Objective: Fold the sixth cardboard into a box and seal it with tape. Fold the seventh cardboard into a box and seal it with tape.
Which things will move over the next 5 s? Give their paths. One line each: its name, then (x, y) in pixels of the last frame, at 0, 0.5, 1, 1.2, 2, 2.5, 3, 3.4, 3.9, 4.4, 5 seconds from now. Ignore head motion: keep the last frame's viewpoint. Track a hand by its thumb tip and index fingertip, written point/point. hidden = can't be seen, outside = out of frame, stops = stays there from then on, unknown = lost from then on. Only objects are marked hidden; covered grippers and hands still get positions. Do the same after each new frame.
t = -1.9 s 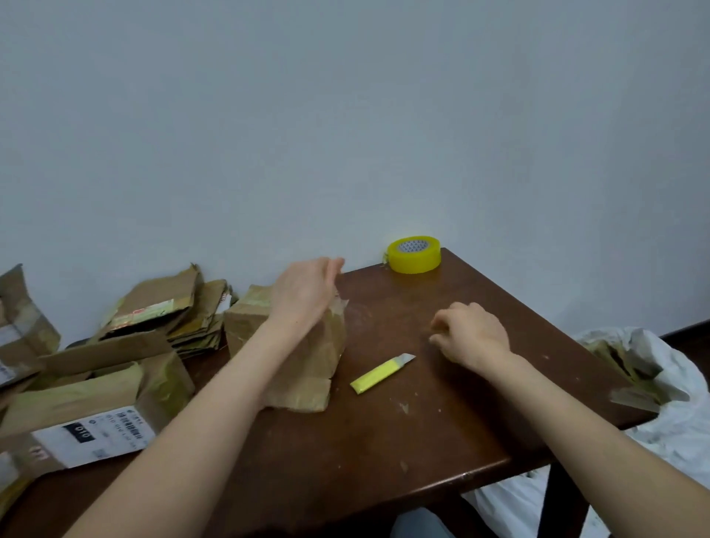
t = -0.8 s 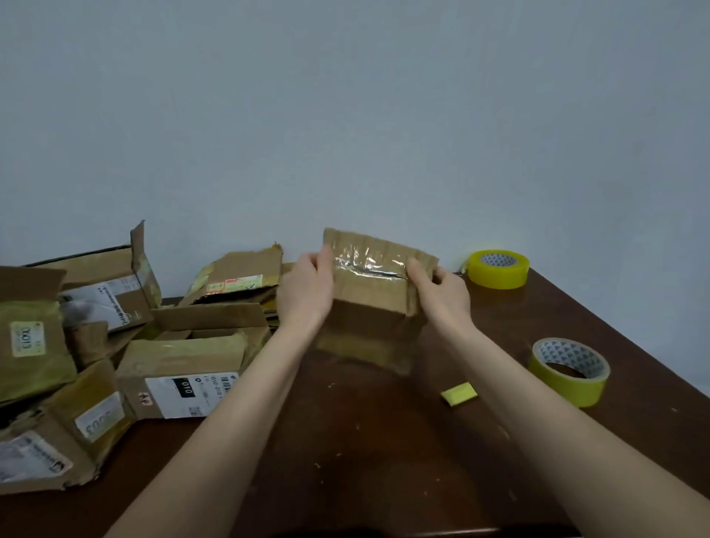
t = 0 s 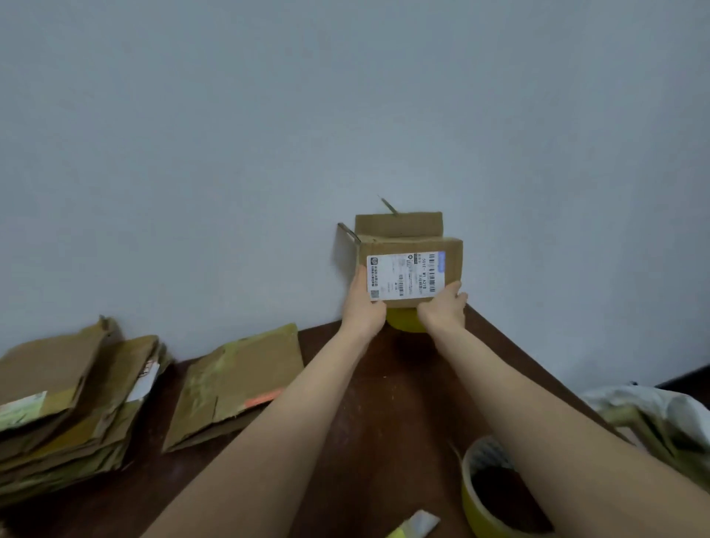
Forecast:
small cardboard box with orange strip: (235, 383) (235, 383) (227, 383) (214, 382) outside outside outside outside outside outside outside
thin yellow tape roll: (499, 494) (499, 494) (499, 494) (499, 494) (499, 494) (499, 494) (499, 494) (499, 494) (499, 494) (261, 434) (143, 466)
left hand: (381, 295)/(382, 262) (350, 325)/(352, 290) (215, 391)/(195, 386) (210, 360)/(162, 363) outside outside/(12, 455) (93, 521)/(127, 469) (124, 534)/(155, 447) outside/(167, 464) outside/(170, 469) (81, 448)/(80, 500)
right hand: (426, 305)/(460, 283) (400, 317)/(416, 288) (276, 369)/(292, 370) (280, 381)/(283, 363) outside/(189, 496) outside/(230, 395) outside/(179, 465) outside/(186, 449) (389, 495)/(410, 435) (277, 382)/(256, 376) (74, 467)/(132, 409)

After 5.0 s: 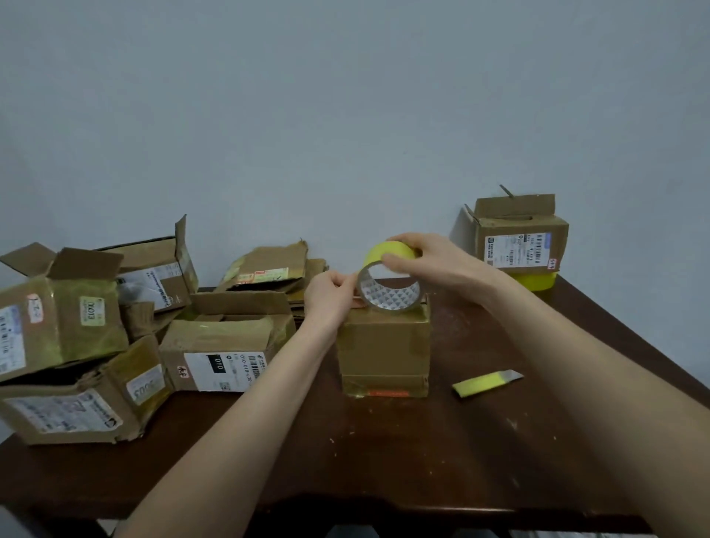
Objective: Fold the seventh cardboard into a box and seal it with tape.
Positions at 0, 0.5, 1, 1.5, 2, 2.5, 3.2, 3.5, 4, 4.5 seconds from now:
thin yellow tape roll: (390, 276) (403, 281) (387, 283) (383, 278) (445, 284) (464, 326) (484, 349) (481, 350) (469, 329) (471, 337)
yellow utility knife: (486, 383) (486, 383) (486, 383) (486, 383) (486, 383) (486, 383) (486, 383) (486, 383) (486, 383) (473, 409)
left hand: (355, 269)/(356, 289) (323, 279)/(327, 294) (339, 312)/(343, 323) (381, 327)/(367, 284) (375, 329)/(366, 285) (417, 334)/(393, 287) (426, 331)/(422, 288) (423, 330)/(423, 292) (483, 383)/(479, 379) (455, 405)/(463, 376)
right hand: (380, 259)/(385, 253) (371, 262)/(376, 248) (353, 265)/(365, 252) (378, 276)/(387, 244) (423, 261)/(429, 249) (443, 309)/(442, 296) (478, 325)/(472, 305) (471, 329)/(463, 311) (462, 300)/(456, 293) (467, 304)/(460, 301)

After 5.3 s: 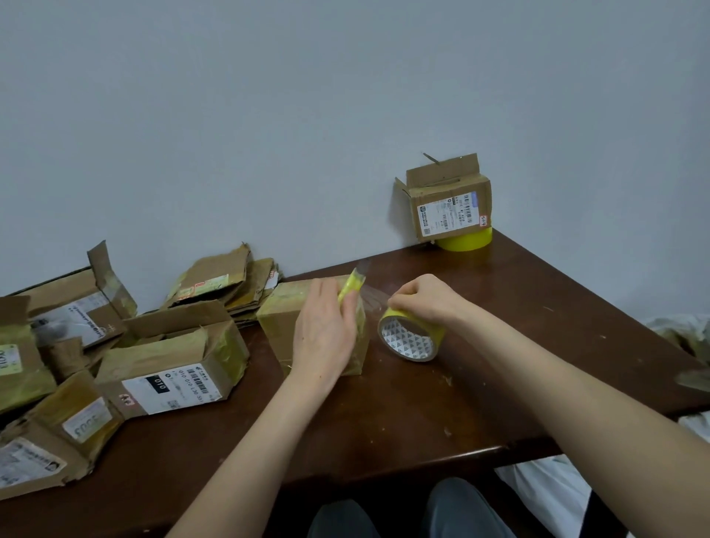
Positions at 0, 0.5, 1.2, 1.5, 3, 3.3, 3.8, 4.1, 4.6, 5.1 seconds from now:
small cardboard box with orange strip: (311, 325) (312, 326) (322, 324) (324, 301) (333, 308) (348, 311) (354, 308) (320, 312) (312, 313) (313, 314)
thin yellow tape roll: (410, 333) (416, 326) (390, 329) (378, 298) (427, 342) (435, 335) (424, 326) (372, 343) (404, 341) (406, 338)
yellow utility knife: (351, 286) (348, 286) (287, 271) (283, 271) (360, 333) (380, 318) (322, 290) (287, 289) (331, 304) (333, 304)
left hand: (348, 285)/(342, 293) (343, 283)/(339, 289) (284, 270)/(281, 286) (282, 276)/(285, 283) (361, 329)/(354, 348) (378, 320)/(373, 332) (320, 300)/(321, 305) (281, 296)/(284, 302) (327, 311)/(327, 321) (329, 309)/(328, 320)
right hand: (388, 302)/(385, 307) (383, 299)/(392, 293) (360, 300)/(366, 304) (358, 284)/(365, 282) (402, 299)/(401, 307) (406, 301)/(406, 308) (390, 297)/(394, 305) (341, 315)/(342, 321) (366, 322)/(371, 325) (380, 314)/(388, 317)

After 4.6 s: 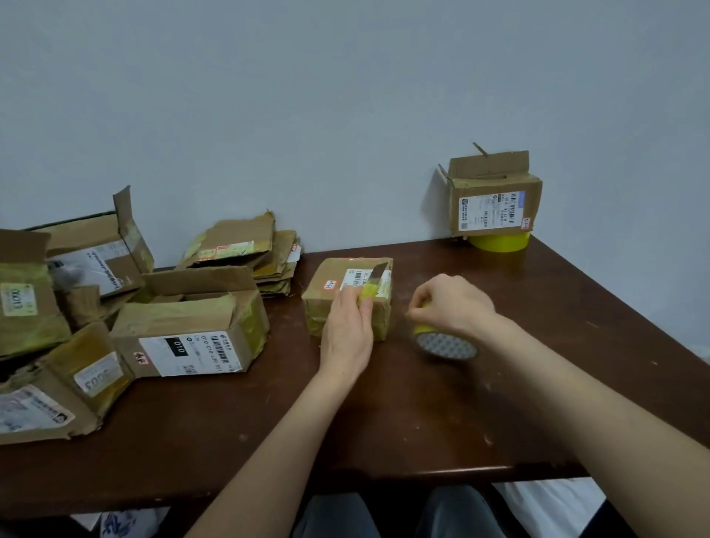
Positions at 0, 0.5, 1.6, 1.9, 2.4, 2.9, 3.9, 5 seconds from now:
small cardboard box with orange strip: (347, 295) (348, 296) (358, 298) (364, 294) (369, 284) (320, 293) (318, 310) (318, 306)
thin yellow tape roll: (445, 338) (443, 335) (449, 336) (457, 333) (442, 310) (384, 281) (421, 320) (424, 326)
yellow utility knife: (369, 288) (371, 289) (401, 330) (390, 300) (369, 273) (322, 229) (351, 270) (374, 283)
left hand: (366, 295)/(364, 305) (368, 294)/(365, 304) (399, 339)/(394, 334) (387, 310)/(383, 301) (367, 281)/(366, 258) (325, 232)/(320, 220) (357, 265)/(352, 258) (372, 275)/(374, 258)
right hand: (405, 312)/(410, 316) (419, 306)/(425, 310) (427, 301)/(422, 310) (436, 296)/(429, 304) (419, 270)/(421, 280) (375, 241)/(372, 250) (390, 279)/(397, 296) (406, 279)/(401, 289)

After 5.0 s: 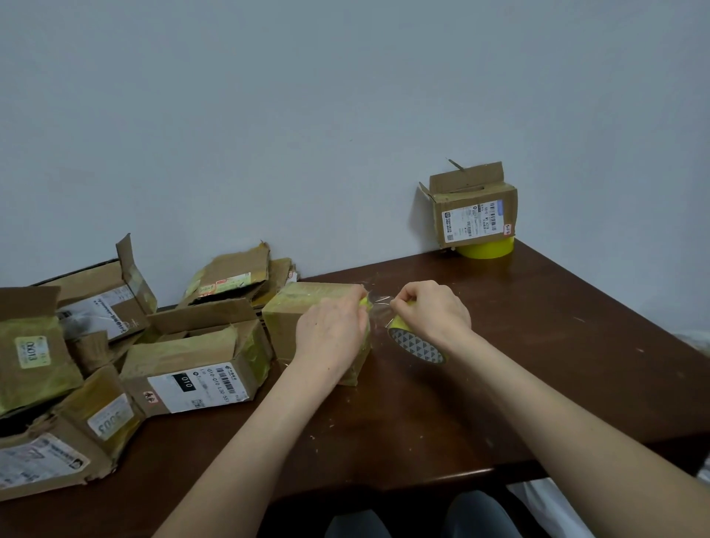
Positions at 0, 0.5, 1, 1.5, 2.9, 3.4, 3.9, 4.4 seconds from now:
small cardboard box with orange strip: (314, 328) (320, 312) (321, 314) (315, 321) (332, 321) (332, 321) (293, 326) (330, 242)
thin yellow tape roll: (417, 337) (414, 335) (406, 337) (412, 334) (477, 307) (502, 312) (527, 316) (527, 316)
yellow utility knife: (365, 302) (365, 305) (359, 302) (364, 304) hidden (391, 355) stops
left hand: (363, 294)/(364, 278) (358, 297)/(364, 288) (354, 294)/(360, 281) (355, 301)/(359, 293) (468, 262)/(468, 269) (354, 234)/(352, 240) (291, 288)/(270, 297) (314, 236)/(290, 234)
right hand: (396, 295)/(393, 305) (391, 293)/(387, 300) (386, 295)/(382, 303) (390, 291)/(385, 298) (460, 277)/(470, 272) (479, 314)/(482, 301) (301, 300)/(341, 273) (365, 256)/(382, 220)

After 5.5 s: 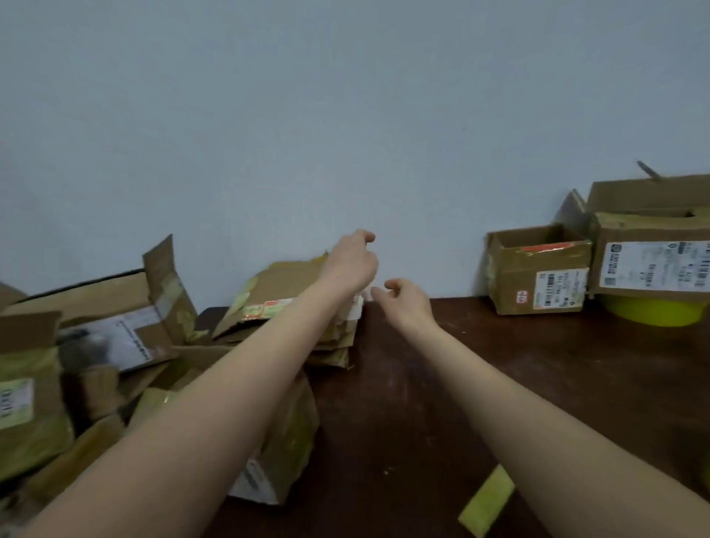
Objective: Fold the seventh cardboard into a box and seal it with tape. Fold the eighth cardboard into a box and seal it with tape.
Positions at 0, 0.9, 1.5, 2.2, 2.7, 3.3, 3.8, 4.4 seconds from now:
cardboard box with green and red sticker: (280, 293) (381, 289) (441, 400) (449, 409) (432, 361) (443, 360) (411, 417) (417, 428)
left hand: (362, 253)/(368, 233) (376, 290)/(306, 253) (436, 441)/(385, 373) (428, 402)/(377, 328) (364, 295)/(371, 288) (337, 406)/(352, 336) (306, 372)/(321, 350) (384, 403)/(385, 387)
right hand: (373, 286)/(386, 284) (418, 358)/(424, 303) (484, 471)/(524, 388) (493, 406)/(488, 353) (493, 351)/(478, 358) (518, 363)/(494, 413) (547, 371)/(511, 331) (458, 451)/(509, 335)

